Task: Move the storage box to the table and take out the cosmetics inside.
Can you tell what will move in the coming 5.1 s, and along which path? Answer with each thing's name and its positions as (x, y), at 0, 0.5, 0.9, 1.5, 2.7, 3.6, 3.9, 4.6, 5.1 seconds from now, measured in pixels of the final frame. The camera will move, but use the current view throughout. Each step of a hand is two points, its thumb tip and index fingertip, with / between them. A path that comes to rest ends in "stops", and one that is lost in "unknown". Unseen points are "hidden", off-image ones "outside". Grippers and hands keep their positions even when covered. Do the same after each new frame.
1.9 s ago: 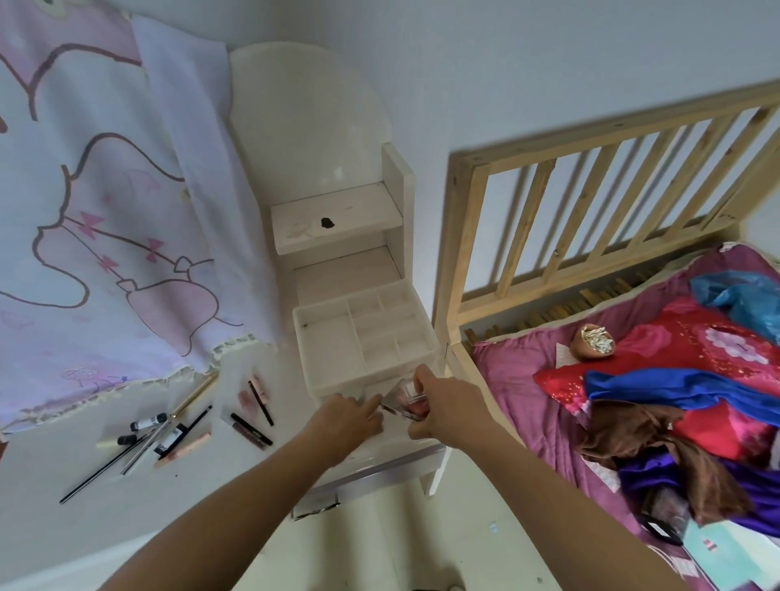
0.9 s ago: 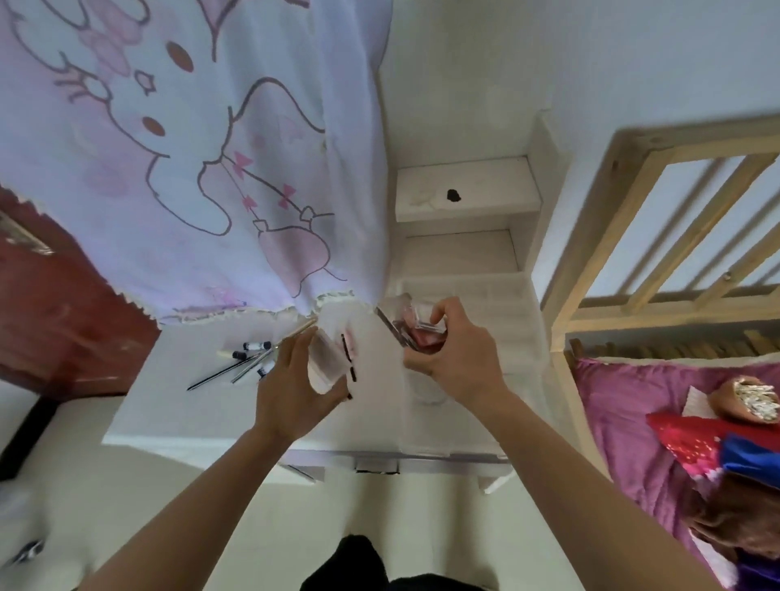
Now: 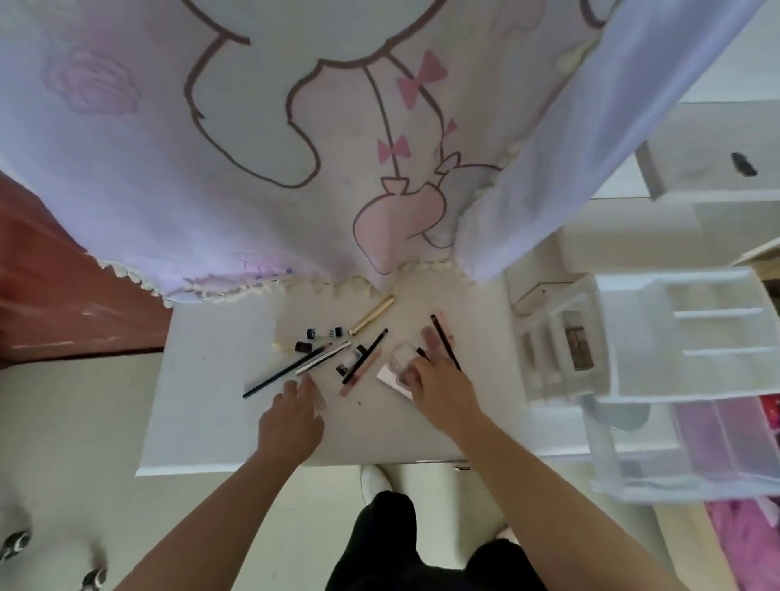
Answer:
clear nine-pan palette: (366, 398) (303, 394) (273, 389) stops
pink square blush: (467, 363) (392, 355) (366, 350) hidden (343, 364) stops
small mauve eyeshadow palette: (406, 359) (394, 360) (384, 361) (369, 362) (378, 360) stops
round white compact: (625, 414) (625, 414) (625, 414) (625, 414) (613, 441) (564, 402) (426, 400) (366, 401) (366, 401)
left hand: (320, 413)/(306, 374) (331, 431)/(322, 397) (295, 431)/(289, 387) (364, 386)/(358, 360) (595, 430)/(603, 422) (584, 422)/(565, 405) (433, 420)/(422, 420) (368, 440)/(363, 440) (458, 414)/(431, 411)
right hand: (409, 375)/(414, 367) (394, 382)/(402, 341) (371, 359)/(373, 346) (461, 357)/(460, 358) (636, 469)/(638, 420) (635, 412)/(610, 394) (588, 430)/(579, 410) (469, 481)/(464, 430) (612, 503)/(647, 510)

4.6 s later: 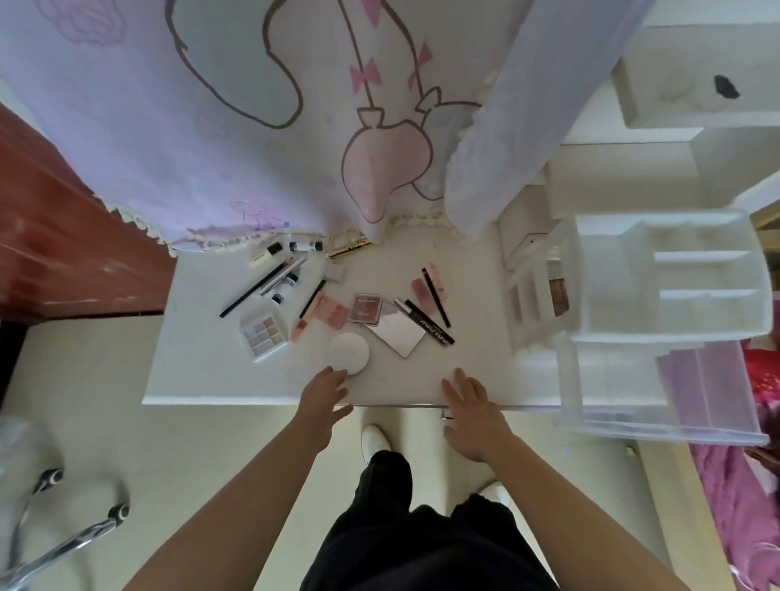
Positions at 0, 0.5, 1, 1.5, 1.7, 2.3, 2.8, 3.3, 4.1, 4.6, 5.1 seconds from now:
clear top drawer: (658, 392) (658, 392) (640, 348) stops
clear middle drawer: hidden hidden (614, 359) (614, 359) (621, 358) (634, 390) stops
brown eyeshadow palette: hidden hidden hidden hidden hidden (636, 366) (636, 366) (630, 362) (634, 363) (669, 377) (710, 392)
beige cosmetic tube: hidden hidden hidden hidden hidden (684, 374) (684, 374) (663, 379) (630, 386) (696, 413) (716, 414)
left hand: (350, 378)/(345, 377) (436, 355)/(413, 355) (558, 357)/(524, 345) (584, 369)/(601, 308) (583, 370)/(604, 307) (582, 372)/(614, 309) (568, 373)/(609, 311) (585, 374)/(603, 307) (583, 379)/(599, 311) (589, 408)/(595, 357) (563, 394)/(568, 378)
right hand: (447, 423)/(447, 378) (582, 444)/(619, 455) (665, 373)/(675, 332) (624, 375)/(619, 355) (615, 376)/(625, 358) (634, 440)/(632, 420) (673, 423)/(724, 411) (667, 408)/(649, 378) (636, 409)/(651, 368) (690, 437)/(698, 392) (704, 438)/(723, 397)

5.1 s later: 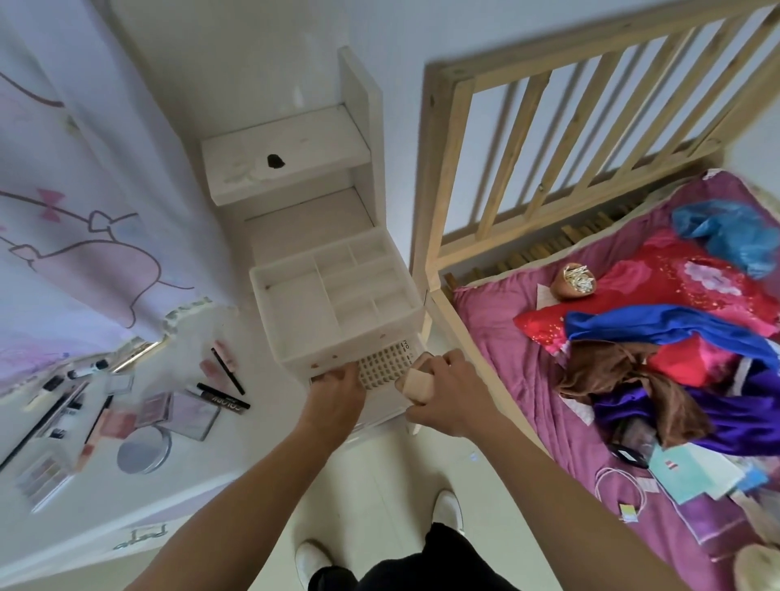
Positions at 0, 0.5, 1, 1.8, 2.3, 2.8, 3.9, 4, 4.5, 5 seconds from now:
brown eyeshadow palette: (417, 368) (411, 372) (426, 360) (228, 318) (190, 379) (168, 385) (165, 374) stops
beige cosmetic tube: (418, 385) (412, 390) (423, 378) (234, 340) (193, 407) (188, 357) (157, 350) stops
silver square compact: hidden hidden hidden (105, 374) (17, 527) outside outside stops
black square palette: hidden hidden hidden (67, 418) (27, 538) (6, 497) (1, 478) stops
false eyelash tray: (384, 364) (384, 364) (384, 364) (384, 364) (384, 364) (384, 364) (384, 364) (384, 364) (367, 373) (360, 378)
left hand: (324, 417)/(331, 400) (324, 413)/(338, 402) (359, 399)/(358, 390) (48, 387)/(28, 375) outside outside/(2, 511) (259, 406)/(239, 379) (298, 423)/(277, 388) (332, 455)/(321, 419) (321, 434)/(325, 430)
right hand: (408, 410)/(425, 368) (402, 415)/(421, 378) (411, 399)/(434, 365) (179, 370)/(217, 302) (144, 435)/(185, 374) (142, 371)/(170, 367) (350, 408)/(334, 403) (379, 399)/(375, 382) (351, 394)/(408, 353) (363, 369)/(383, 380)

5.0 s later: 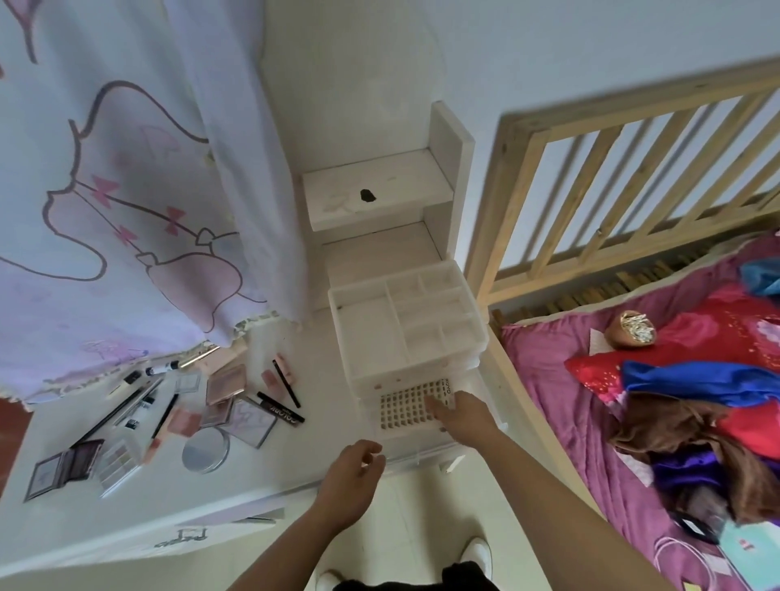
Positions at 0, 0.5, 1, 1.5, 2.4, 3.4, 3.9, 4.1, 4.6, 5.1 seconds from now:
clear middle drawer: (427, 417) (427, 417) (427, 417) (427, 417) (419, 391) stops
clear bottom drawer: hidden hidden hidden hidden (420, 403) (420, 407) (425, 417) (425, 425) stops
false eyelash tray: (416, 405) (401, 437) (231, 431) (157, 437) stops
white oval bottle: hidden hidden hidden hidden hidden hidden (439, 412) (439, 412) (427, 421) (427, 428)
left hand: (381, 456)/(384, 453) (355, 421)/(374, 447) (187, 461)/(200, 467) (265, 435)/(274, 441) (343, 377)/(370, 404) (343, 393)/(362, 406) (353, 433)/(371, 450) (359, 443)/(372, 460) (373, 455)/(371, 455) (386, 461)/(377, 442)
right hand: (423, 395)/(439, 409) (429, 409)/(434, 447) (358, 431)/(369, 441) (399, 435)/(399, 422) (437, 399)/(437, 376) (468, 406)/(464, 377) (481, 442)/(488, 427) (496, 453)/(494, 436) (434, 440)/(437, 390) (436, 442)/(441, 414)

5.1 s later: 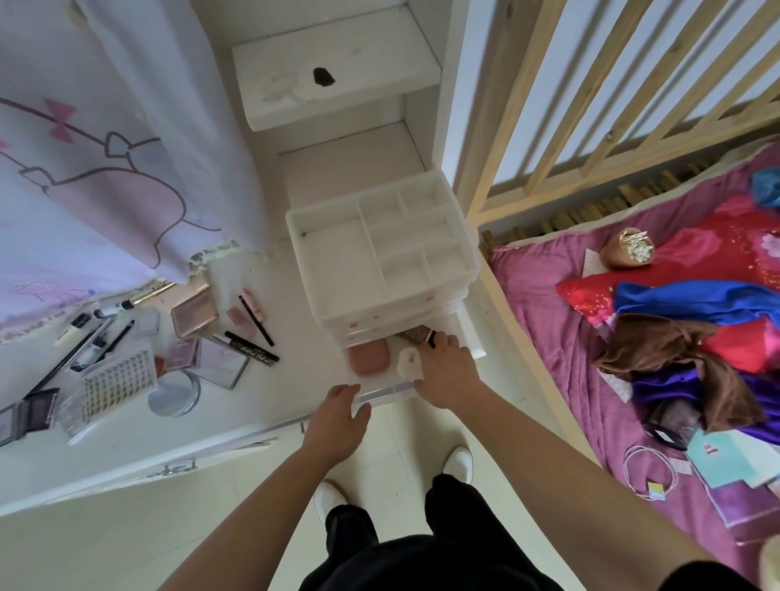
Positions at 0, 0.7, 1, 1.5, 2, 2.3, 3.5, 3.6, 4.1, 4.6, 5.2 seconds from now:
translucent storage box: (381, 253) (381, 253) (381, 253) (381, 253) (381, 253) (381, 253) (381, 253) (381, 253) (381, 253) (393, 267) (390, 252)
clear bottom drawer: (409, 359) (409, 359) (409, 359) (409, 359) (409, 359) (409, 359) (409, 359) (409, 359) (419, 383) (404, 352) (409, 328)
pink rounded case: (368, 356) (368, 356) (369, 356) (376, 368) (384, 380) (291, 381) (207, 400) (210, 403) (216, 400) stops
white oval bottle: (411, 363) (415, 360) (425, 361) (463, 367) (452, 370) (380, 385) (264, 342) stops
brown foundation bottle with black cap: (418, 335) (410, 337) (419, 345) (454, 353) (442, 350) (357, 367) (298, 319) stops
left hand: (367, 400)/(357, 380) (365, 411)/(355, 389) (375, 392)/(378, 365) (390, 374)/(387, 361) (380, 382)/(376, 375) (290, 384)/(271, 394) (216, 401)/(223, 400) (245, 402)/(243, 395) (351, 391)/(351, 386) (330, 342)/(335, 346) (329, 301)/(338, 319)
right hand: (420, 377)/(425, 348) (412, 378)/(429, 341) (429, 384)/(443, 372) (449, 385)/(471, 372) (434, 384)/(453, 368) (357, 408)/(363, 374) (326, 357)/(324, 364) (342, 374)/(355, 364) (440, 409)/(419, 398) (406, 345)/(421, 356) (407, 351)/(411, 331)

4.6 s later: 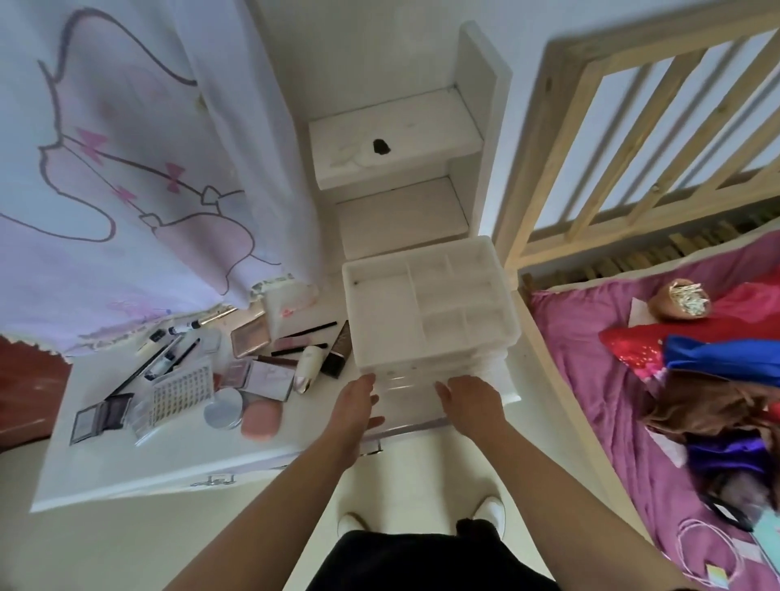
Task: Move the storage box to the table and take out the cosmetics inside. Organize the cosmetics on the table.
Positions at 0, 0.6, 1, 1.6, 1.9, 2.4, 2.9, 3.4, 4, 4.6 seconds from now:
clear bottom drawer: (436, 389) (443, 366) (442, 370) (442, 370) (442, 370) hidden hidden hidden hidden hidden
flat mirrored palette: (269, 380) (269, 380) (269, 380) (269, 380) (269, 380) (269, 380) (241, 358) (212, 354) stops
false eyelash tray: (180, 394) (180, 394) (180, 394) (176, 391) (179, 388) (160, 397) (149, 380) (167, 366) (150, 364) (150, 364)
pink rounded case: (261, 418) (261, 418) (261, 418) (261, 418) (258, 419) (240, 404) (219, 379) (226, 380) (219, 380) (209, 374)
white oval bottle: (308, 367) (308, 367) (308, 367) (308, 367) (308, 367) (308, 367) (308, 367) (300, 368) (270, 374) (270, 372)
brown foundation bottle with black cap: (339, 350) (339, 350) (339, 350) (339, 350) (339, 350) (339, 350) (339, 350) (334, 339) (321, 351) (308, 363)
left hand: (368, 373)/(372, 377) (371, 336)/(377, 352) (311, 425)/(314, 418) (178, 431)/(185, 429) (169, 409)/(182, 392) (154, 458)/(162, 415) (155, 411)/(160, 378) (211, 407)/(209, 376) (205, 403)/(206, 378) (201, 394)/(200, 368)
right hand: (439, 382)/(454, 394) (440, 388)/(445, 368) (399, 410)/(398, 398) (293, 414)/(309, 380) (253, 444)/(267, 407) (234, 426)/(239, 392) (236, 390)/(238, 368) (296, 364)/(318, 344) (276, 342)/(301, 330) (298, 314)/(314, 315)

